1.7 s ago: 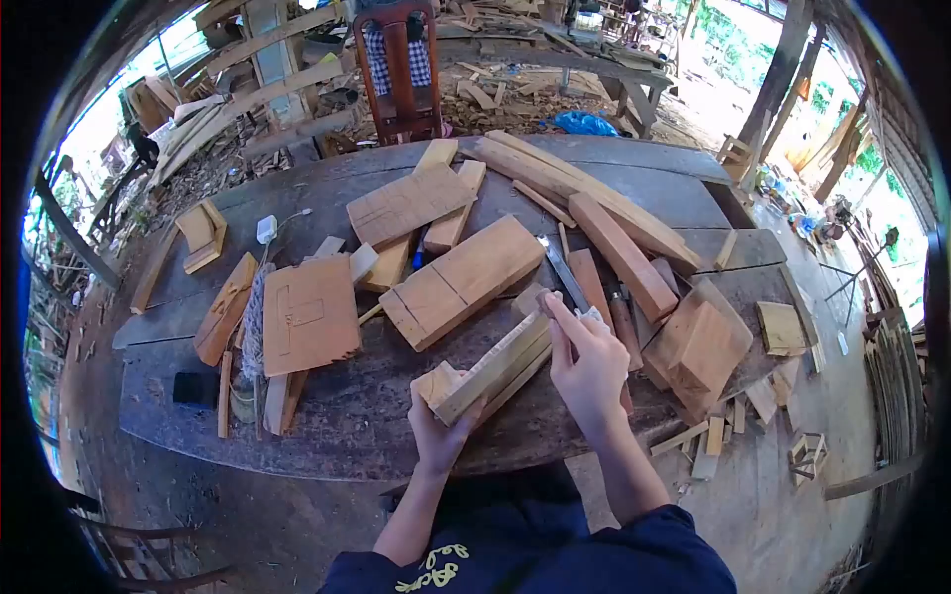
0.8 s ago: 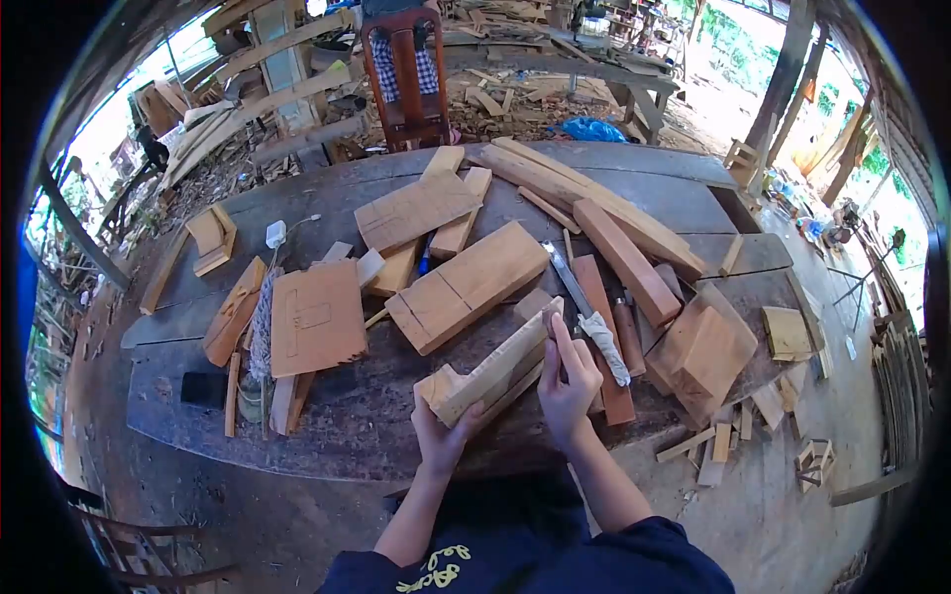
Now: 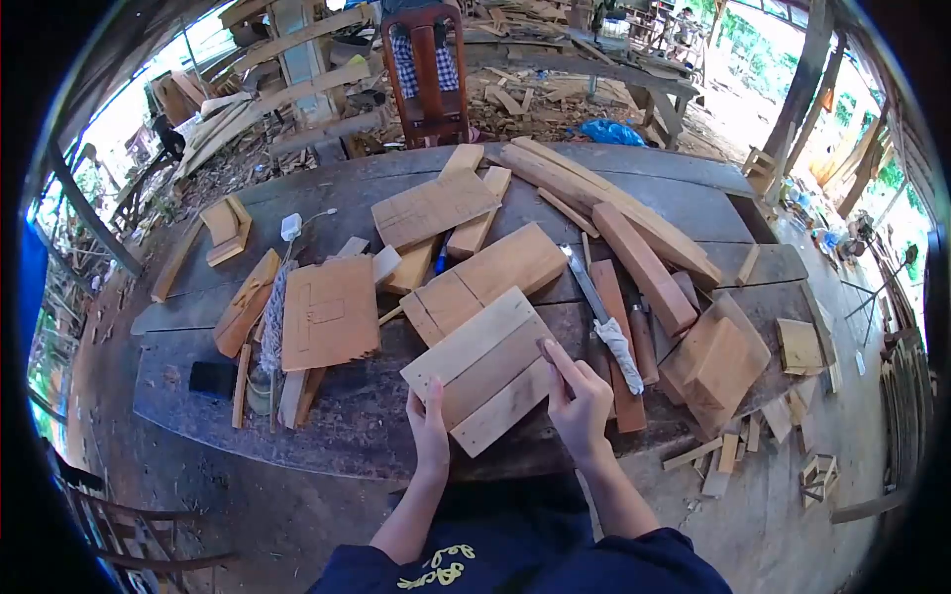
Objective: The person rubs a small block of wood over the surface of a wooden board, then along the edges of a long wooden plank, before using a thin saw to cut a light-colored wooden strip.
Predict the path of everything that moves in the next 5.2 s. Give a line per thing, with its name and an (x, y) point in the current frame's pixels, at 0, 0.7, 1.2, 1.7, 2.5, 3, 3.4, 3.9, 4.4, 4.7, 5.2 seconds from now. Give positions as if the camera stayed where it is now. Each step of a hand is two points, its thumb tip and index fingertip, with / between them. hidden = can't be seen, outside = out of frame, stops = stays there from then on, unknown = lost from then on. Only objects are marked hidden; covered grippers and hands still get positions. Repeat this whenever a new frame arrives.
small slatted wooden stool: (486, 371) (506, 383) (507, 382) stops
small dark brown sanding block: (550, 353) (561, 362) (561, 363) (556, 364) (552, 365) (523, 390) (536, 386) (581, 380) (583, 372) (573, 372) (585, 363)
left hand: (433, 381)/(431, 371) (439, 385)/(451, 381) (443, 380)/(454, 386) (442, 379)/(455, 386) (452, 384)/(445, 423) (450, 385)/(443, 423) (430, 390)/(436, 401) (487, 412)/(490, 371) (488, 402)/(487, 364) (485, 394)/(482, 359) (464, 390)/(454, 356)
right hand: (554, 369)/(549, 342) (566, 372)/(565, 349) (564, 372)/(560, 352) (560, 376)/(556, 355) (553, 380)/(551, 359) (520, 414)/(514, 380) (544, 405)/(537, 378) (584, 397)/(592, 379) (566, 367)/(576, 354) (561, 369)/(562, 350) (584, 384)/(586, 363)

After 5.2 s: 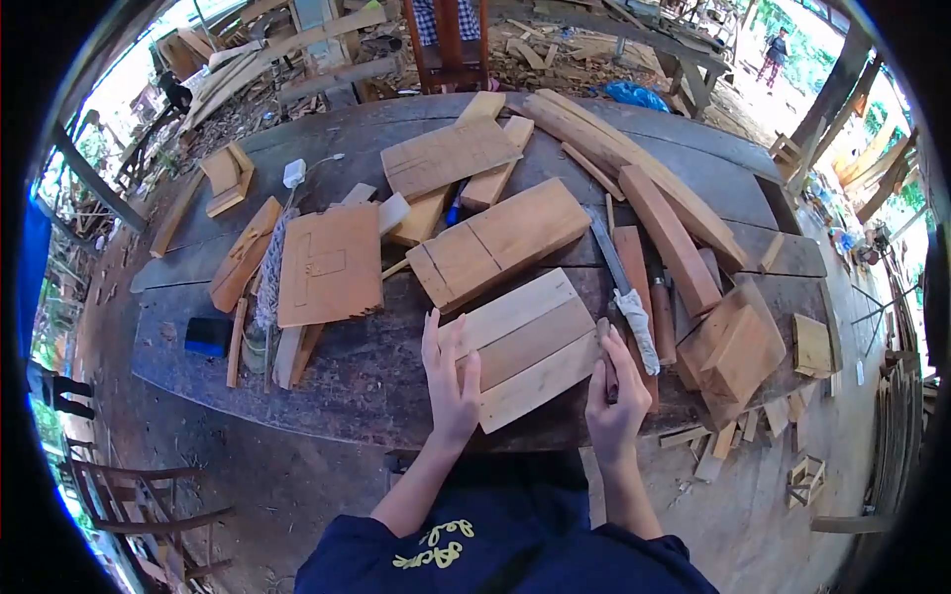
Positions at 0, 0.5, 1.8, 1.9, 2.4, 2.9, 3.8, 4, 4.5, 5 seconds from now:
small dark brown sanding block: (605, 339) (593, 341) (524, 376) (547, 366) (589, 349) (586, 348) (547, 365) (539, 342) (533, 372) (507, 367)
right hand: (601, 361)/(606, 339) (587, 370)/(587, 346) (537, 406)/(522, 383) (555, 395)/(546, 374) (583, 376)/(577, 355) (580, 379)/(573, 359) (550, 392)/(540, 378) (543, 364)/(533, 351) (549, 396)/(537, 385) (528, 390)/(514, 377)

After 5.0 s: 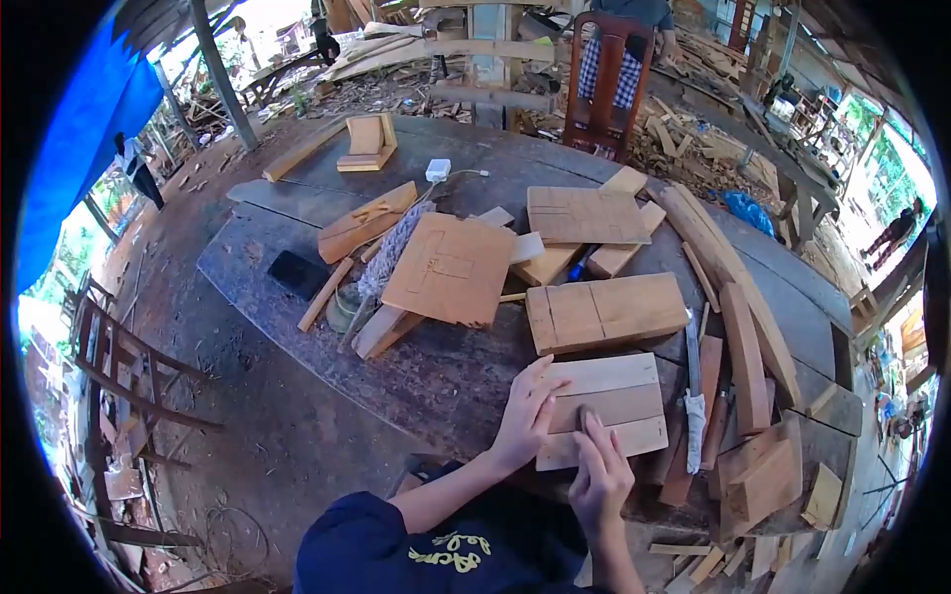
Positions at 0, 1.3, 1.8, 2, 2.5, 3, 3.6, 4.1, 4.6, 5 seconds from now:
small dark brown sanding block: (587, 420) (655, 432) (613, 424) (648, 413) (617, 407) (625, 370) (632, 361) (639, 361) (649, 357) (637, 362)
left hand: (551, 399)/(566, 382) (552, 399)/(567, 382) (551, 399)/(567, 381) (552, 398)/(566, 381) (545, 393)/(539, 357) (550, 394)/(544, 358) (551, 394)/(550, 361) unknown
right hand: (596, 446)/(589, 431) (644, 457)/(658, 434) (610, 457)/(611, 435) (648, 443)/(656, 418) (615, 436)/(619, 400) (618, 407)/(621, 364) (630, 397)/(638, 352) (634, 398)/(641, 356) (651, 389)/(653, 349) (639, 400)/(640, 356)

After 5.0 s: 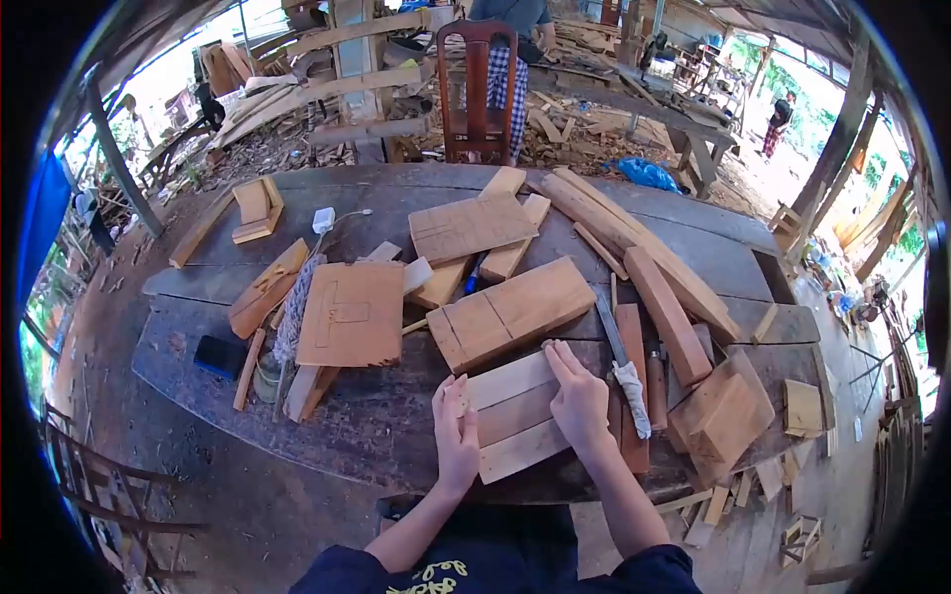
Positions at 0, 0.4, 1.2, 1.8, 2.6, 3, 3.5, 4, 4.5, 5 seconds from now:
small dark brown sanding block: (550, 352) (541, 365) (537, 340) (524, 351) (523, 361) (527, 383) (534, 430) (520, 375) (557, 375) (553, 343)
right hand: (564, 388)/(550, 346) (557, 401)/(541, 362) (540, 354)/(535, 331) (540, 373)/(525, 345) (539, 384)/(526, 353) (540, 409)/(529, 377) (547, 454)/(535, 423) (533, 403)/(518, 369) (562, 401)/(554, 374) (558, 353)/(555, 334)

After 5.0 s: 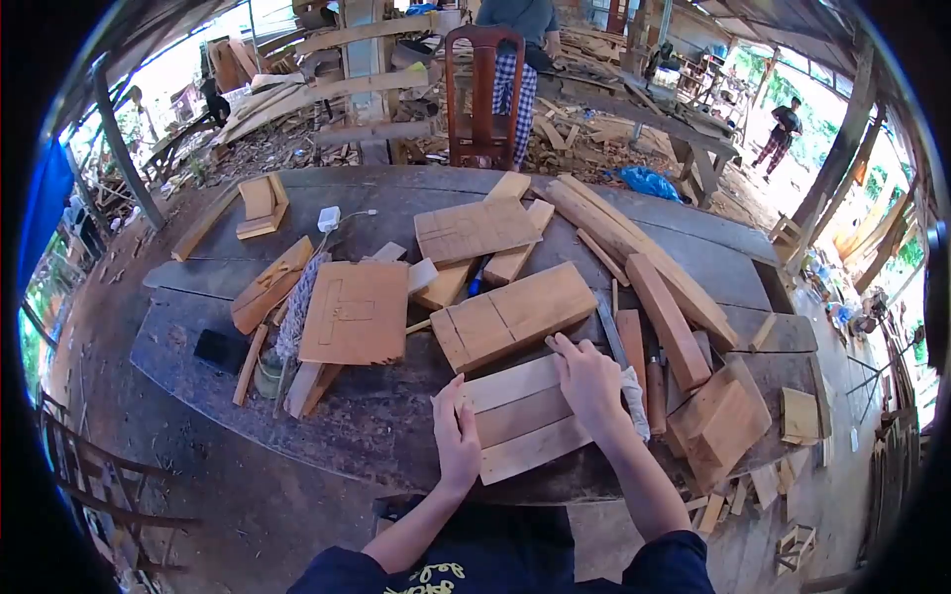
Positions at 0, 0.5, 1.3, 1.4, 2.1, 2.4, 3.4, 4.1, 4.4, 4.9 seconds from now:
small dark brown sanding block: (556, 346) (519, 375) (553, 368) (527, 383) (545, 439) (591, 427) (587, 377) (564, 374) (551, 387) (521, 457)
right hand: (561, 356)/(558, 337) (531, 387)/(522, 368) (555, 385)/(550, 362) (541, 404)/(532, 378) (551, 458)/(547, 430) (590, 446)/(593, 418) (591, 397)/(592, 368) (565, 403)/(568, 369) (548, 417)/(556, 380) (531, 482)/(521, 448)

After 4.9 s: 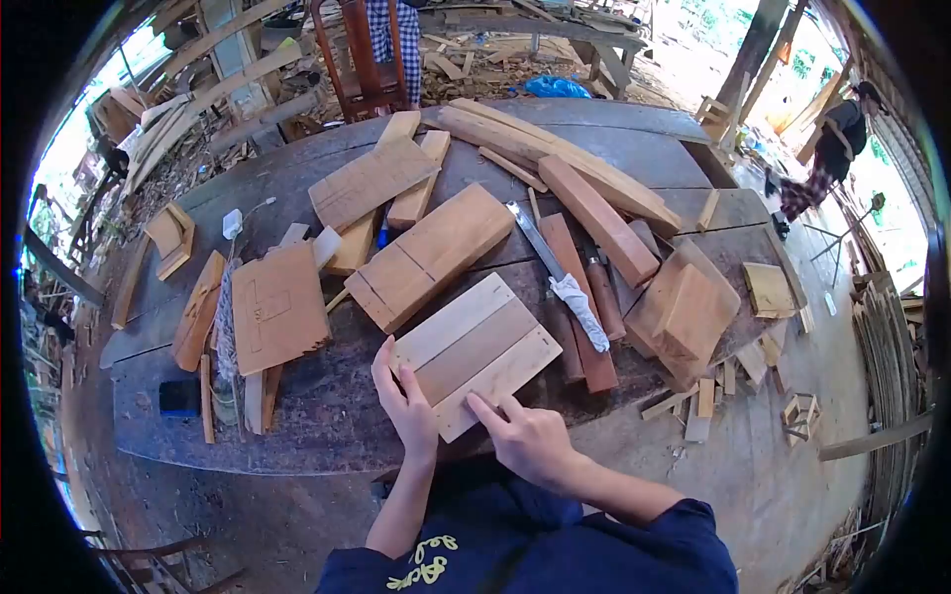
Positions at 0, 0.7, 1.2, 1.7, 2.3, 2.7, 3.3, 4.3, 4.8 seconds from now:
small slatted wooden stool: (471, 355) (472, 355) (473, 355) (473, 355) (470, 356) (472, 355) (472, 356) (472, 355) (466, 330)
small dark brown sanding block: (474, 404) (451, 396) (544, 338) (540, 348) (559, 343) (491, 379) (505, 368) (608, 365) (584, 333)
right hand: (494, 427)/(470, 395) (471, 421)/(453, 384) (552, 363)/(547, 331) (552, 371)/(541, 342) (561, 359)/(560, 334) (501, 403)/(489, 370) (510, 392)/(502, 356) (598, 363)/(606, 333) (571, 326)/(577, 290)

